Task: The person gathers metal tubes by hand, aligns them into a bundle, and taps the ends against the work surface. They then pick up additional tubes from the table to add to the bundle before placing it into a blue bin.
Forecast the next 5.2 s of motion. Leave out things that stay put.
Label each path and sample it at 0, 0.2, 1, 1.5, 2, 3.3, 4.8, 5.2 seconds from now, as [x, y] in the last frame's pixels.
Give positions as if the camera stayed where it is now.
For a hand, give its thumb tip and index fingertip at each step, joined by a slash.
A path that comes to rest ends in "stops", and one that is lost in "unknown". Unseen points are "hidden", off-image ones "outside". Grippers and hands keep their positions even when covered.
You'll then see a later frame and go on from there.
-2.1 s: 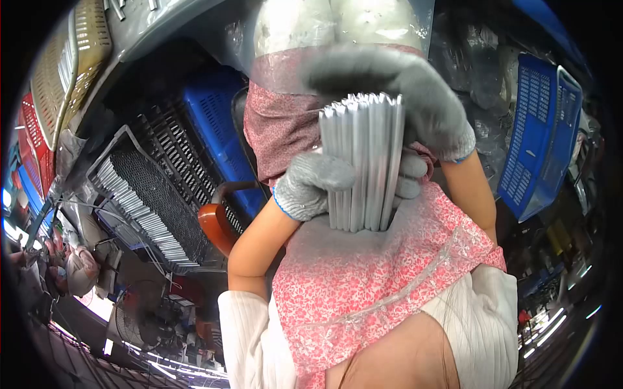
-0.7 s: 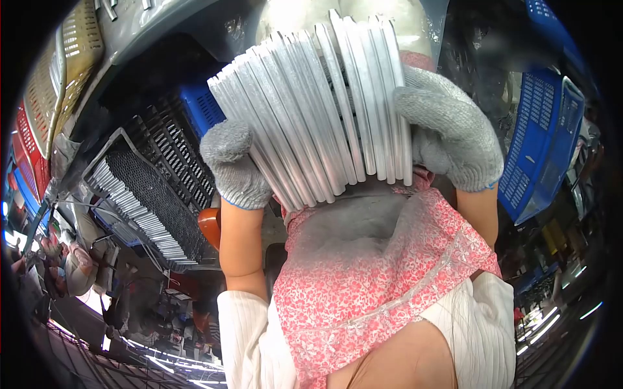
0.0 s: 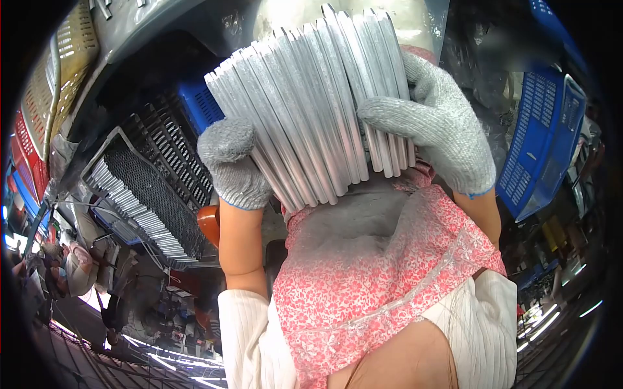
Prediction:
left hand: [202, 141]/[228, 108] [211, 141]/[231, 108] [231, 136]/[227, 110] [244, 134]/[235, 107] unknown
right hand: [371, 102]/[355, 72] [376, 103]/[358, 76] [365, 104]/[358, 91] [354, 115]/[350, 95] [367, 70]/[343, 75] [370, 116]/[364, 84] [345, 114]/[360, 49] [345, 121]/[356, 57]

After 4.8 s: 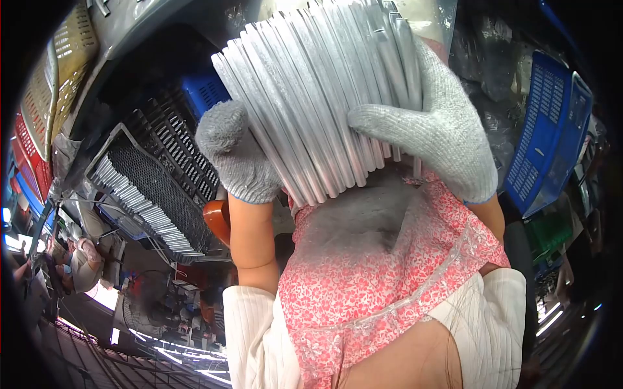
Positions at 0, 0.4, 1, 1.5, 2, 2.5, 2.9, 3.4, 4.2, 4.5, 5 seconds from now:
bundle of silver metal tubes: [323, 97] [321, 97] [321, 101] [326, 99] [328, 100] [331, 100] [332, 100] [336, 97] [339, 96] [335, 98] [345, 97]
right hand: [358, 106]/[371, 38] [357, 113]/[366, 48] [347, 118]/[378, 37] [359, 102]/[380, 36] [364, 102]/[376, 41] [364, 141]/[401, 14] [369, 98]/[380, 35] [344, 121]/[393, 16] [331, 104]/[418, 12] [349, 129]/[384, 10] [355, 102]/[364, 42]

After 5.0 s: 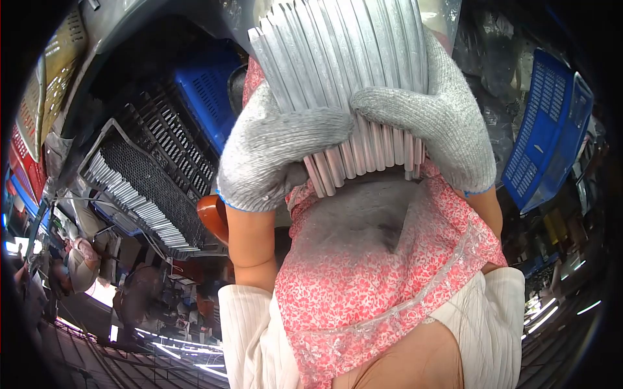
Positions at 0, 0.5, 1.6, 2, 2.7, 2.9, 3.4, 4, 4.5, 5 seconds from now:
bundle of silver metal tubes: [349, 88] [369, 80] [278, 83] [361, 77] [373, 74] [370, 76] [366, 72] [355, 66] [349, 66] [378, 63]
left hand: [332, 117]/[331, 91] [358, 115]/[335, 55] [256, 94]/[276, 24] [350, 112]/[362, 72] [240, 124]/[202, 111] [293, 143]/[260, 103] [293, 136]/[263, 98] [258, 135]/[250, 98] [242, 134]/[246, 97] [357, 93]/[347, 43]
right hand: [360, 93]/[369, 30] [370, 92]/[366, 43] [372, 55]/[348, 31] [366, 83]/outside [411, 18]/outside [380, 44]/outside [497, 103]/outside [349, 99]/outside [351, 99]/outside [385, 71]/outside

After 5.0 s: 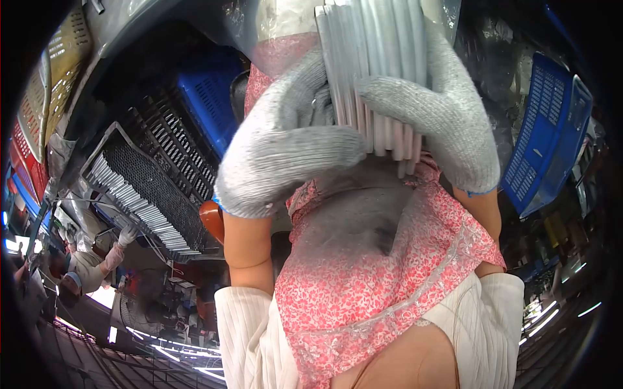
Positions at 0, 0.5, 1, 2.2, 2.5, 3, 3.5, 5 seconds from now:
bundle of silver metal tubes: [375, 76] [379, 137] [326, 98] [335, 108] [325, 105] [315, 112] [312, 115] [325, 113]
left hand: [355, 105]/[345, 55] [388, 177]/[408, 130] [197, 95]/[217, 66] [241, 103]/[277, 78] [200, 113]/[218, 93] [175, 123]/[200, 91] unknown
right hand: [378, 88]/outside [396, 83]/[353, 33] [437, 23]/[364, 40] [373, 111]/[361, 86] [370, 109]/[362, 55] [366, 91]/[349, 49] [340, 91]/[346, 74] [366, 82]/[350, 72]

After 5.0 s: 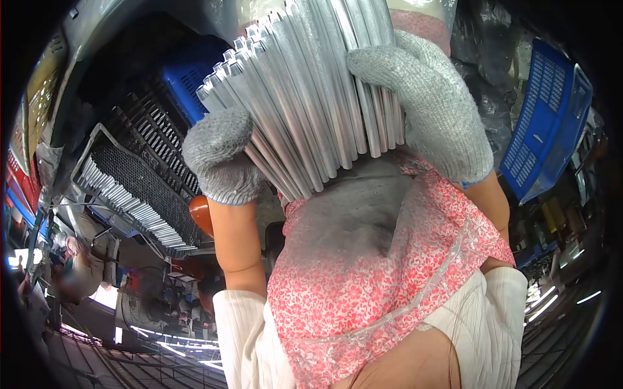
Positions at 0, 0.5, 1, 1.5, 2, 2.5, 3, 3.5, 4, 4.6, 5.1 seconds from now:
bundle of silver metal tubes: [310, 97] [307, 97] [304, 105] [302, 102] [232, 161] [181, 216] [270, 119] [345, 103] [354, 144] [332, 115] [297, 91]
small handful of silver metal tubes: hidden hidden hidden hidden [155, 338] hidden [334, 69] hidden hidden hidden hidden
left hand: [225, 128]/[227, 106] [222, 126]/[217, 105] [217, 118]/[207, 99] [202, 127]/[209, 89] [181, 187]/[238, 108] [145, 230]/[160, 150] [223, 125]/[274, 63] [304, 85]/[343, 56] [320, 130]/[365, 90] [277, 93]/[373, 69] [194, 87]/[203, 74]
right hand: [355, 58]/[336, 49] [352, 65]/[335, 53] [347, 76]/[330, 63] [347, 85]/[326, 66] [142, 307]/[110, 308] unknown

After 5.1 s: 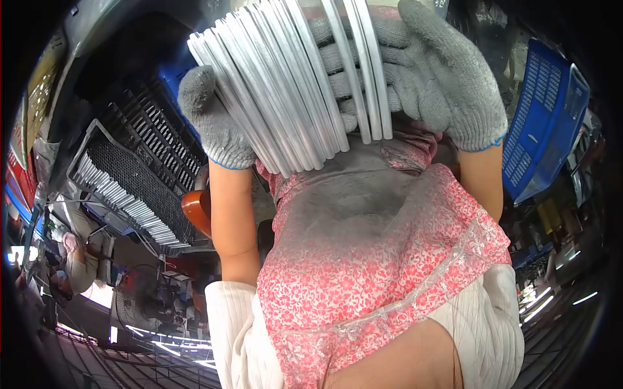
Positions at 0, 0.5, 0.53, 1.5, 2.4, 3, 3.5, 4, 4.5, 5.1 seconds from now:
bundle of silver metal tubes: [287, 86] [282, 76] [282, 76] [282, 76] [299, 71] [295, 75] [294, 76] [301, 75] [321, 68] [319, 71]
left hand: [188, 82]/[197, 69] [176, 75]/[181, 63] [179, 76]/[184, 64] [183, 78]/[185, 66] [167, 79]/[179, 55] [170, 88]/[184, 67] [199, 83]/[193, 64] [209, 76]/[198, 56] [346, 87]/[333, 57] [340, 94]/[326, 59]
right hand: [410, 8]/[369, 4] outside outside [395, 11]/[359, 12] [416, 8]/outside [346, 62]/[320, 30] [351, 48]/[330, 21] unknown

